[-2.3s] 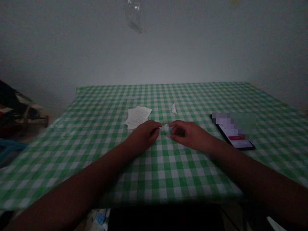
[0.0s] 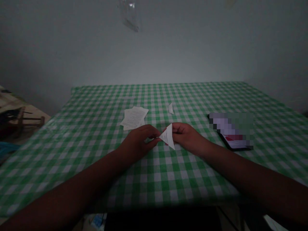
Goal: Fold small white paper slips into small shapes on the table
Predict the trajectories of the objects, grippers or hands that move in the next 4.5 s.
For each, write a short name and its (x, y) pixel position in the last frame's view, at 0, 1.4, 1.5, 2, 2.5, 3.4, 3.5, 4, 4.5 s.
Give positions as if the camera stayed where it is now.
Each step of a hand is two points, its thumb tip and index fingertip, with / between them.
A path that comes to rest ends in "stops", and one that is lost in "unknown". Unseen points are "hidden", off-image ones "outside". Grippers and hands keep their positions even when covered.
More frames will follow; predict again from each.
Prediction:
folded white paper slip: (168, 137) (167, 132) (167, 132) (167, 134) (164, 133) (162, 137) stops
left hand: (160, 140)/(161, 138) (159, 136)/(158, 137) (160, 137)/(159, 138) (158, 137)/(157, 138) (163, 137)/(161, 140) (162, 132)/(160, 134) (162, 132)/(159, 134) stops
right hand: (165, 138)/(162, 135) (174, 138)/(165, 115) (171, 147)/(163, 117) (168, 142)/(164, 130) (166, 138)/(165, 135) (164, 137)/(166, 138) (164, 135)/(166, 138) (167, 132)/(168, 133) (168, 132)/(169, 134)

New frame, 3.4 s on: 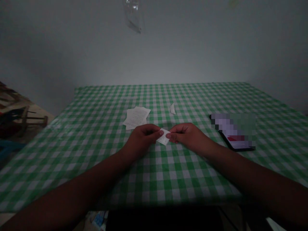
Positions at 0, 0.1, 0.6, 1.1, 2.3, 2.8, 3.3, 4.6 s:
folded white paper slip: (164, 137) (164, 137) (164, 134) (164, 136) (165, 139) (165, 139) (166, 141) (166, 145)
left hand: (164, 132)/(162, 135) (164, 132)/(161, 134) (163, 133)/(158, 134) (162, 131)/(160, 136) (159, 134)/(159, 134) (162, 142)/(163, 139) (161, 145)/(163, 139) (160, 147)/(164, 142)
right hand: (166, 137)/(168, 139) (166, 135)/(168, 138) (169, 132)/(170, 133) (170, 132)/(171, 134) (168, 134)/(168, 130) (168, 139)/(165, 138) (172, 145)/(166, 139) (171, 147)/(168, 143)

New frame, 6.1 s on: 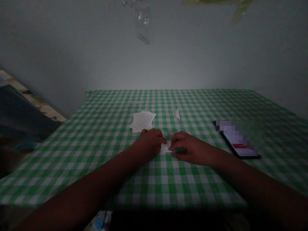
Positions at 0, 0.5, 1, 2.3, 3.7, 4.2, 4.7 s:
folded white paper slip: (166, 147) (171, 150) (170, 149) (172, 136) (175, 143) stops
left hand: (160, 144)/(167, 146) (167, 154)/(173, 152) (166, 149)/(166, 150) (167, 138)/(167, 139) (170, 140)/(167, 139) (168, 141)/(167, 142) (169, 142)/(166, 142)
right hand: (175, 156)/(170, 154) (175, 160)/(169, 153) (172, 150)/(172, 150) (174, 141)/(174, 137) (175, 137)/(175, 137) stops

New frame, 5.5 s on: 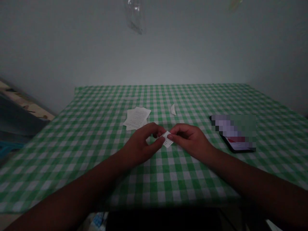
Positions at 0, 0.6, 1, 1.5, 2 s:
left hand: (165, 138)/(166, 136) (162, 131)/(158, 136) (164, 134)/(160, 139) (164, 133)/(159, 136) (164, 132)/(160, 136)
right hand: (168, 136)/(170, 137) (170, 137)/(171, 137) (171, 137)/(172, 139) (172, 137)/(177, 136) (171, 134)/(175, 131)

